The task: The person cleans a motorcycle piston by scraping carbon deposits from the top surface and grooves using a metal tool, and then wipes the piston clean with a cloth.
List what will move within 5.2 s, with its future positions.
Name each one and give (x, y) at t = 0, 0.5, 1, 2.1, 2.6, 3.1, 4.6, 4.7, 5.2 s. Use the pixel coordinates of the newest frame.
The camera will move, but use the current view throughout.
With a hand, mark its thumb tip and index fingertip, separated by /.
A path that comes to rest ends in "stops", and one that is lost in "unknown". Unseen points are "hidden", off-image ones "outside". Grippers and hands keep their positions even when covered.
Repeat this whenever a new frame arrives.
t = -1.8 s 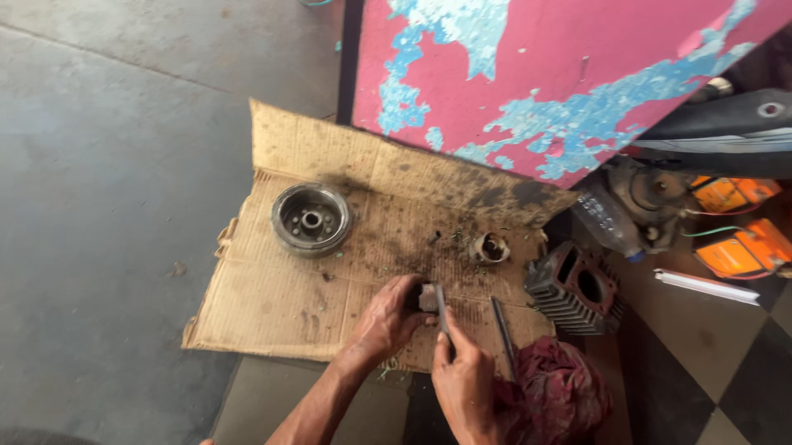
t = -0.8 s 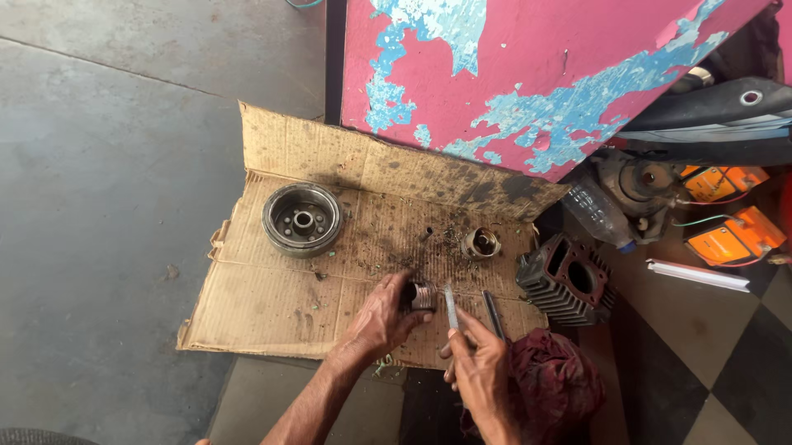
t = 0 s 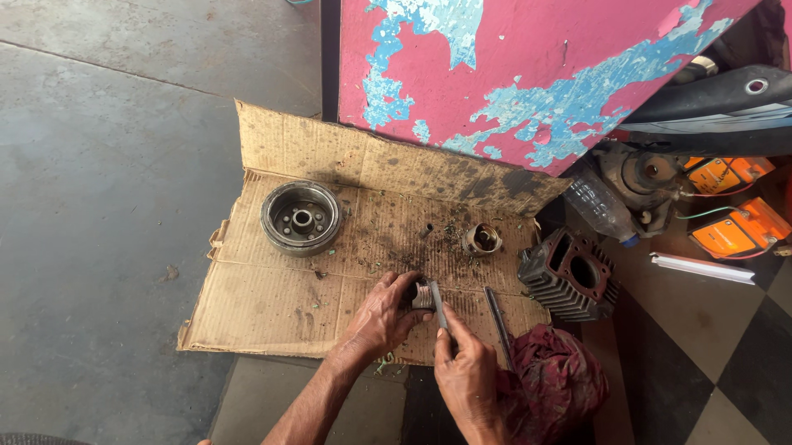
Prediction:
flat metal scraper blade: (441, 310) (437, 306) (462, 317) (441, 314) (433, 299) (453, 317) (442, 312) (446, 310) (468, 312)
left hand: (427, 316)/(416, 272) (425, 314)/(413, 272) (432, 315)/(415, 274) (421, 325)/(425, 283) (414, 327)/(421, 287) (424, 326)/(417, 280) (425, 325)/(428, 282) (423, 323)/(430, 282) (429, 314)/(415, 271)
right hand: (443, 333)/(448, 305) (439, 325)/(444, 296) (458, 341)/(464, 313) (443, 334)/(447, 313) (432, 307)/(432, 285) (452, 336)/(455, 309) (446, 327)/(448, 301) (449, 327)/(453, 300) (468, 333)/(470, 304)

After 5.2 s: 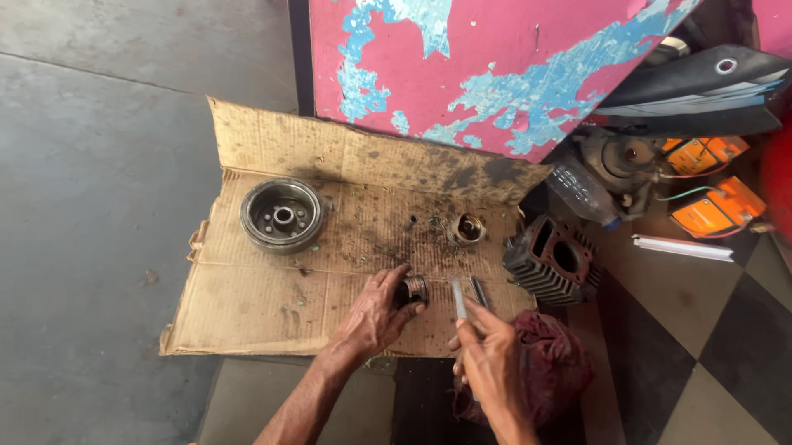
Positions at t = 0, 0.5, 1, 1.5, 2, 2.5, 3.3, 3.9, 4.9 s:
flat metal scraper blade: (459, 304) (435, 306) (434, 304) (440, 325) (441, 309) (429, 287) (435, 316) (432, 294) (435, 313)
left hand: (421, 308)/(405, 266) (416, 316)/(414, 272) (415, 314)/(415, 275) (416, 319)/(416, 280) (421, 316)/(411, 274) (418, 314)/(412, 273) (430, 306)/(410, 271) (413, 320)/(414, 275) (418, 324)/(414, 279)
right hand: (460, 325)/(461, 297) (436, 327)/(436, 301) (435, 324)/(440, 297) (443, 337)/(448, 310) (442, 331)/(445, 300) (432, 304)/(435, 271) (439, 342)/(445, 312) (431, 306)/(435, 281) (438, 336)/(443, 307)

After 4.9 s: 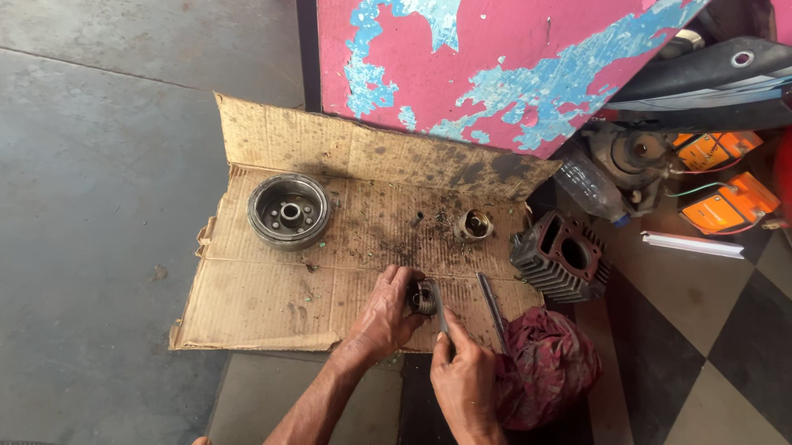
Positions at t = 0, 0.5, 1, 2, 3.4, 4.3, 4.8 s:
flat metal scraper blade: (441, 311) (444, 307) (439, 287) (452, 315) (441, 307) (446, 308) (451, 317)
right hand: (443, 334)/(449, 305) (444, 332)/(451, 299) (437, 306)/(444, 275) (453, 339)/(460, 311) (442, 319)/(446, 296) (447, 327)/(450, 299) (448, 328)/(453, 298)

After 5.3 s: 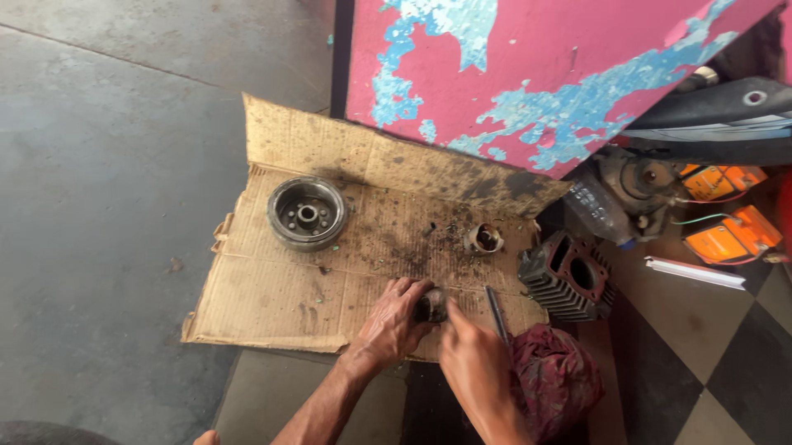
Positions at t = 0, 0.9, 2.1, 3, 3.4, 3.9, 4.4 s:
grooved metal piston: (431, 307) (420, 303) hidden hidden (403, 298) hidden hidden
flat metal scraper blade: (445, 309) (471, 330) (442, 374) hidden hidden hidden hidden
dark red cloth: (554, 378) (554, 378) (495, 401) (456, 305) (507, 271) (472, 264) (491, 267)
left hand: (429, 328)/(427, 280) (434, 327)/(421, 286) (337, 283)/(405, 291) (450, 282)/(436, 275) (473, 366)/(449, 365) (466, 251)/(447, 239) (475, 247)/(480, 252)
right hand: (450, 328)/(451, 296) (475, 352)/(478, 327) (511, 391)/(510, 371) (474, 289)/(465, 268) (523, 259)/(510, 244) (449, 275)/(451, 252) (498, 247)/(484, 245)

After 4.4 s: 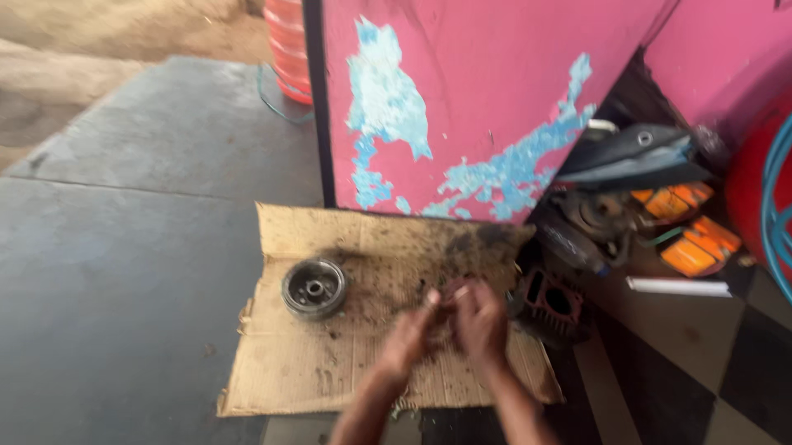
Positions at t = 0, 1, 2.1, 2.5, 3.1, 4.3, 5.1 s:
grooved metal piston: hidden (437, 325) (422, 303) (428, 305) (420, 307) (436, 297) (422, 304)
dark red cloth: (453, 309) (472, 317) (436, 316) (482, 304) (466, 298) (467, 290) (487, 301)
left hand: (429, 293)/(446, 298) (464, 344)/(443, 296) (401, 285)/(438, 297) (397, 275)/(432, 305) (385, 285)/(423, 308) (410, 276)/(429, 310) (403, 275)/(431, 295)
right hand: (464, 292)/(456, 292) (457, 294)/(450, 275) (419, 300)/(431, 271) (503, 271)/(474, 268) (489, 266)/(460, 258) (468, 272)/(459, 276) (509, 294)/(500, 281)

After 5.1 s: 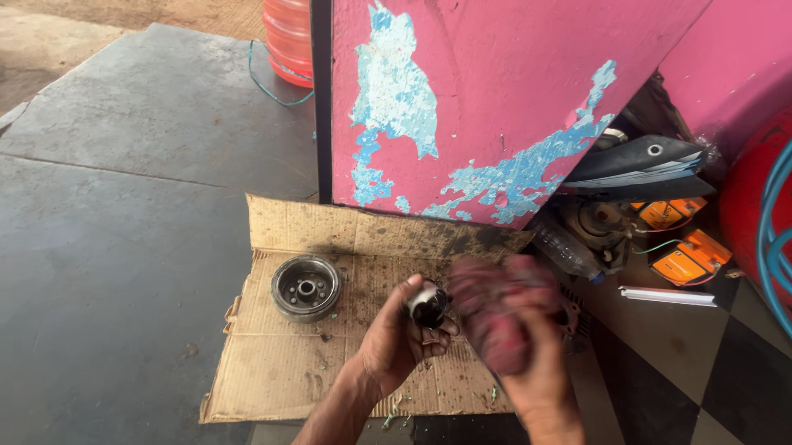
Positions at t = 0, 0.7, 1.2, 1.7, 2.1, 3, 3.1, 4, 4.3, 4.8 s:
grooved metal piston: (428, 305) (426, 299) (421, 290) (417, 300) (421, 298) hidden hidden (415, 307) (414, 308) (423, 313)
dark red cloth: (501, 309) (507, 351) (421, 315) (444, 338) (456, 334) (470, 321) (471, 321) (442, 298) (466, 321) (463, 334)
left hand: (416, 279)/(444, 300) (405, 269)/(440, 297) (401, 281)/(434, 286) (403, 287)/(411, 301) (406, 283)/(413, 295) (407, 307)/(420, 302) (408, 323)/(416, 302) (398, 288)/(424, 305) (395, 289)/(417, 301) (411, 293)/(421, 305)
right hand: (526, 304)/(515, 288) (522, 359)/(512, 335) (423, 331)/(425, 312) (416, 338)/(412, 331) (421, 326)/(423, 319) (405, 301)/(406, 293) (389, 306)/(393, 288) (445, 294)/(450, 291) (478, 294)/(480, 292) (424, 347)/(421, 333)

